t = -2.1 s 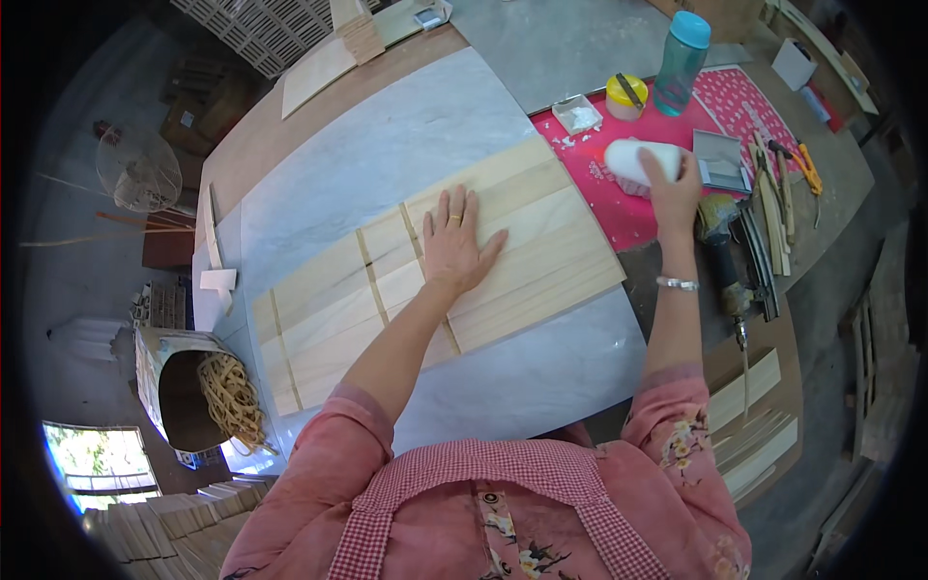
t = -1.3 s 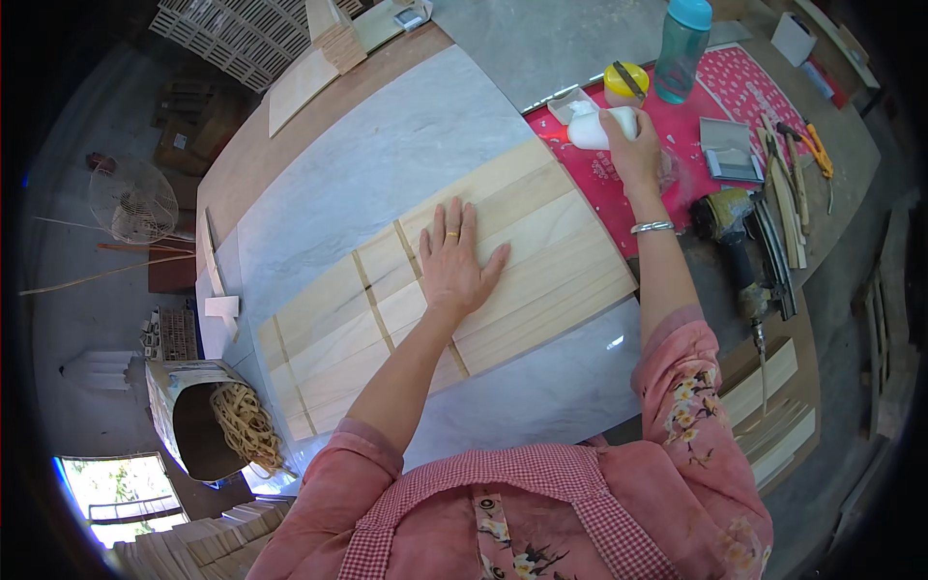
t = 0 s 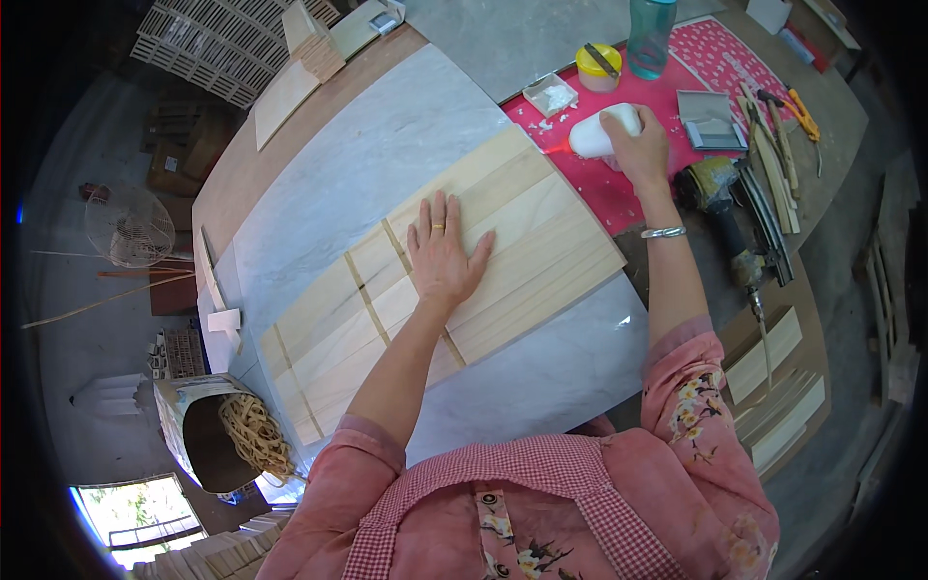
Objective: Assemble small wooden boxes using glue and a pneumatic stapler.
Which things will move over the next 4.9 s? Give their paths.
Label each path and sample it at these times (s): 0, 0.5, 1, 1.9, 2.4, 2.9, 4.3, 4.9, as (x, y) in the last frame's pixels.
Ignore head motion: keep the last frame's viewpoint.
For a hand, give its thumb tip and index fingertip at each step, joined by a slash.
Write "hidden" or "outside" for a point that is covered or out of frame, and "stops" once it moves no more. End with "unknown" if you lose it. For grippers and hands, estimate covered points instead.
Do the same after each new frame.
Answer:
white glue bottle with red nozzle: (602, 132) (628, 161) (659, 198) (673, 240) (441, 203) (437, 227) (377, 240) (456, 376)
right hand: (607, 116)/(622, 113) (632, 145)/(648, 138) (664, 183)/(678, 174) (685, 226)/(689, 217) (445, 184)/(475, 166) (439, 209)/(471, 187) (379, 224)/(411, 204) (465, 357)/(488, 330)

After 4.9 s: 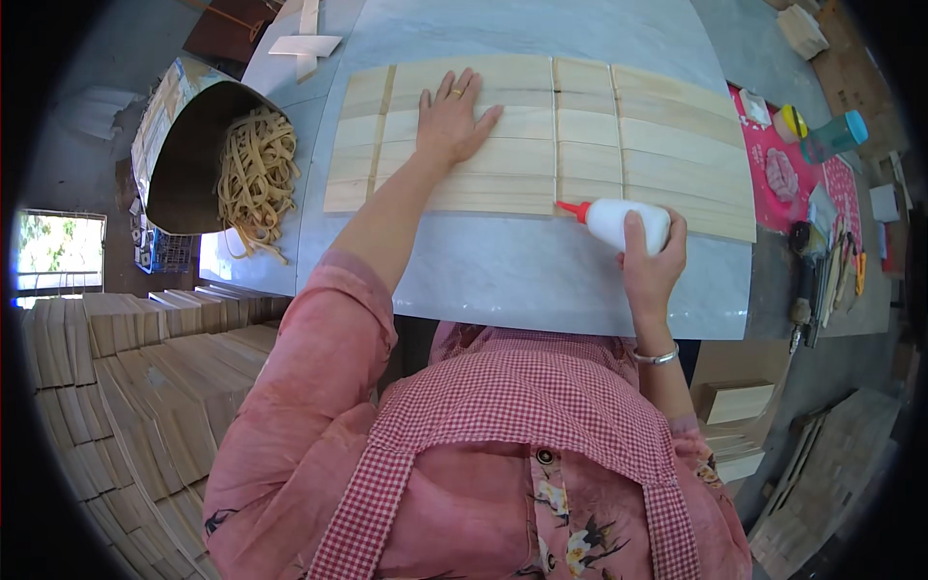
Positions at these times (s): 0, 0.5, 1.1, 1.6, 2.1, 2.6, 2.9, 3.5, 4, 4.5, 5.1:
white glue bottle with red nozzle: (624, 225) (576, 156) (435, 68) (424, 133) (420, 199) (678, 145) (775, 146) stops
grooved wooden strip (box sides): (539, 196) (539, 196) (539, 196) (539, 196) (539, 196) (539, 196) (539, 196) (527, 171) (545, 195) (568, 172) (512, 147)
grooved wooden strip: (539, 159) (539, 159) (539, 159) (539, 159) (539, 159) (539, 159) (539, 159) (539, 159) (539, 139) (527, 139) (527, 139)
left hand: (495, 111)/(474, 78) (414, 106)/(402, 80) (377, 117)/(374, 95) (371, 126)/(367, 104) (371, 141)/(369, 117) (354, 149)/(354, 126) (341, 159)/(334, 135) unknown
right hand: (634, 215)/(655, 209) (593, 152)/(607, 139) (436, 65)/(467, 61) (425, 128)/(457, 116) (421, 195)/(450, 174) (678, 159)/(702, 155) (765, 153)/(781, 162) (676, 207)/(682, 164) (694, 212)/(697, 196) (709, 206)/(711, 197) (657, 228)/(646, 217)

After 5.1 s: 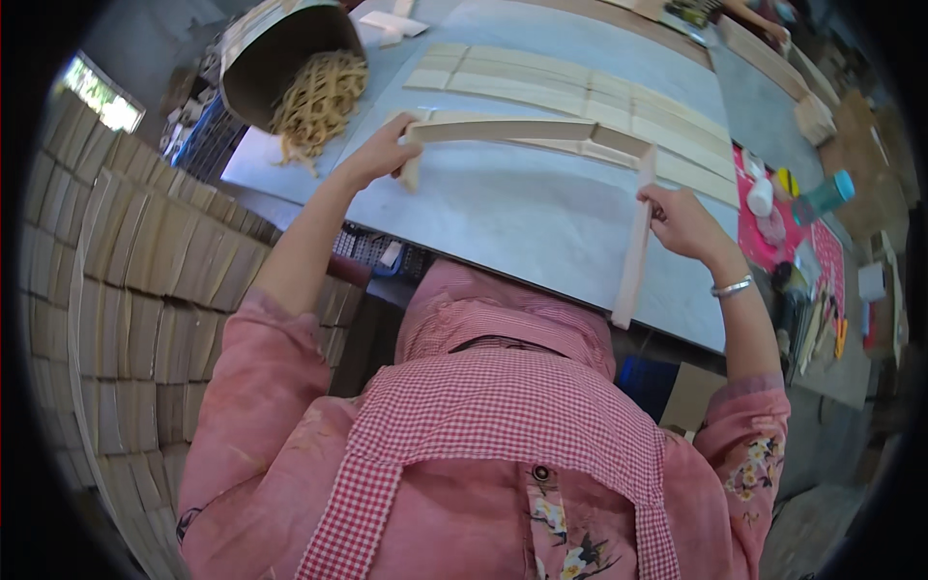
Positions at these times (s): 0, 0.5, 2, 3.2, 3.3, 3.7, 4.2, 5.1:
grooved wooden strip (box sides): (544, 139) (541, 202) (545, 227) (541, 210) (544, 208) (553, 210) (551, 208) (539, 218)
tan rubber band: hidden hidden hidden (512, 102) (513, 114) (465, 163) (477, 193) (539, 243)
left hand: (412, 152)/(420, 131) (472, 182)/(474, 167) (483, 243)/(488, 198) (460, 241)/(462, 169) (460, 241)/(460, 168) (463, 238)/(458, 163) (468, 236)/(464, 165) (453, 240)/(454, 168)
right hand: (652, 220)/(644, 211) (557, 232)/(574, 225) (364, 144)/(357, 136) (526, 93)/(528, 83) (511, 102)/(513, 95) (460, 174)/(454, 169) (479, 216)/(490, 211) (656, 228)/(656, 198)

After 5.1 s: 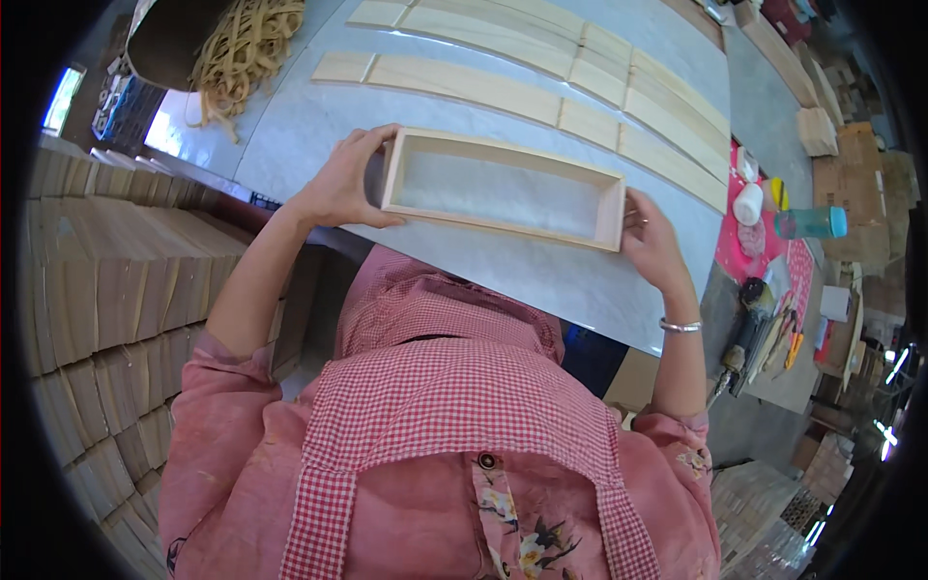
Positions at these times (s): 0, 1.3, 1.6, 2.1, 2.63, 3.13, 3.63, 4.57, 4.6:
white glue bottle with red nozzle: (748, 203) (748, 203) (748, 203) (751, 201) (780, 235) (595, 219) (558, 205) (598, 168) (604, 172)
grooved wooden strip (box sides): (503, 190) (504, 192) (506, 191) (526, 195) (561, 189) stops
left hand: (399, 218)/(405, 130) (379, 196)/(387, 176) (386, 203)/(388, 171) (394, 207)/(392, 186) (462, 239)/(476, 204) (542, 280)/(562, 241) (547, 291)/(555, 248) stops
right hand: (636, 226)/(644, 192) (539, 183)/(561, 146) (605, 245)/(620, 225) (742, 204)/(760, 217) (773, 244)/(780, 251) (606, 233)/(644, 199) (554, 222)/(595, 177) (592, 176)/(634, 150) (598, 180)/(640, 154)

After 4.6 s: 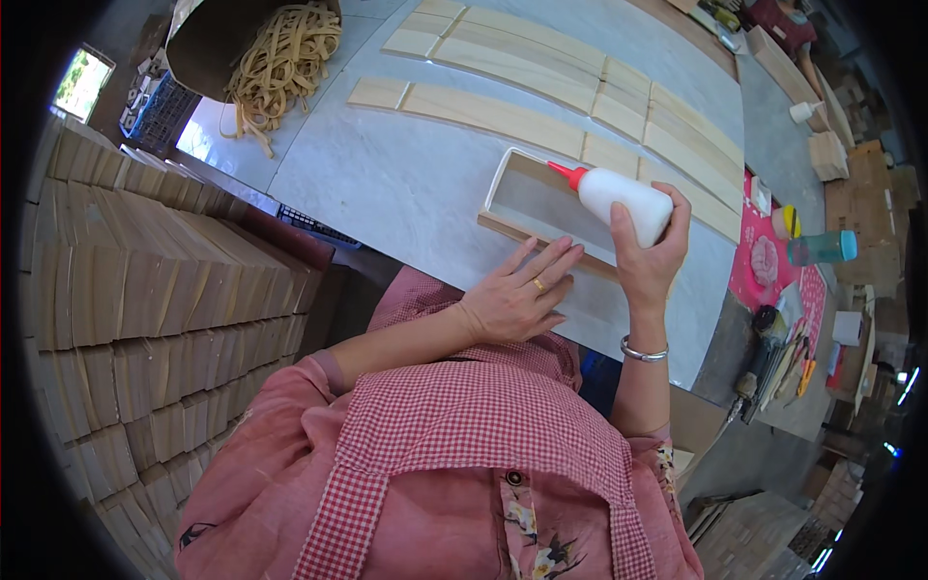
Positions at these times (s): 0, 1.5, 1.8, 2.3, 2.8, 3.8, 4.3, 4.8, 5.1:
white glue bottle with red nozzle: (619, 203) (722, 316) (715, 340) (573, 258) (631, 290) (714, 347) (768, 259) (760, 240) (760, 240)
left hand: (562, 317)/(569, 280) (557, 312)/(558, 279) (555, 311)/(560, 277) (557, 322)/(563, 287) (562, 318)/(566, 281) (555, 315)/(561, 279) (544, 319)/(553, 285) (527, 303)/(532, 270) (525, 297)/(533, 267)
right hand: (614, 211)/(653, 186) (721, 319)/(748, 311) (713, 342)/(742, 330) (574, 270)/(613, 240) (629, 295)/(666, 275) (713, 350)/(737, 343) (755, 262)/(772, 275) (772, 304)/(778, 310) (663, 449)/(653, 467)

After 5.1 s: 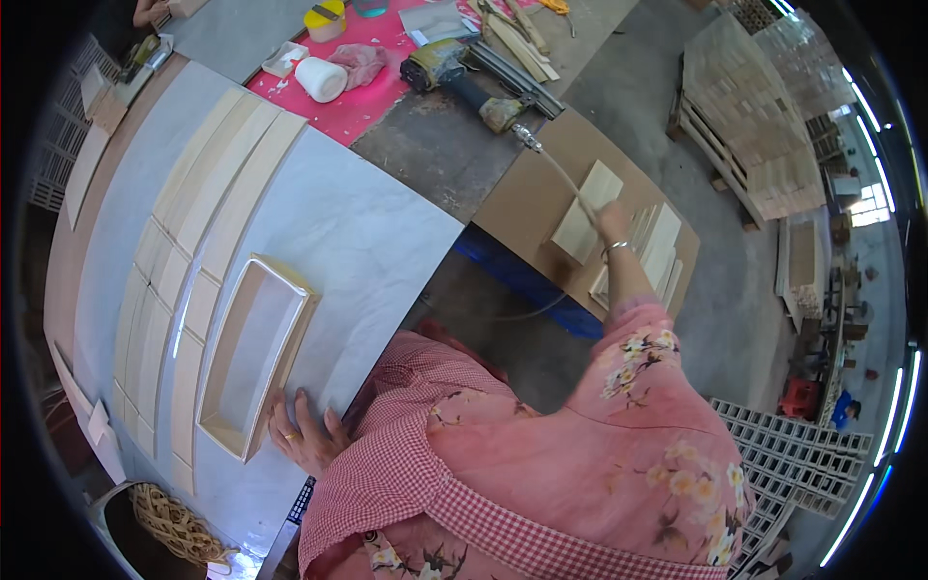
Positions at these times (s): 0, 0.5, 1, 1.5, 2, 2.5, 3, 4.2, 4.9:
flat rectangular wooden panel: (589, 207) (621, 187) (251, 217) (236, 378) (242, 374) (246, 358) (248, 361) (238, 360) (246, 386)
pneumatic stapler: (458, 83) (458, 83) (458, 83) (458, 83) (458, 83) (458, 83) (458, 83) (458, 83) (432, 93)
left hand: (326, 411)/(300, 397) (324, 408)/(300, 393) (283, 446)/(260, 447) (259, 447)/(247, 445) (254, 455)/(250, 454) (254, 457)/(250, 457) (256, 460)/(252, 459) (301, 332)/(265, 323) (292, 342)/(261, 339)
right hand: (578, 198)/(598, 209) (581, 209)/(604, 223) (391, 233)/(334, 167) (310, 297)/(226, 299) (312, 290)/(237, 300) (331, 273)/(297, 253) (330, 271)/(324, 270) (265, 271)/(266, 264) (414, 120)/(415, 91)

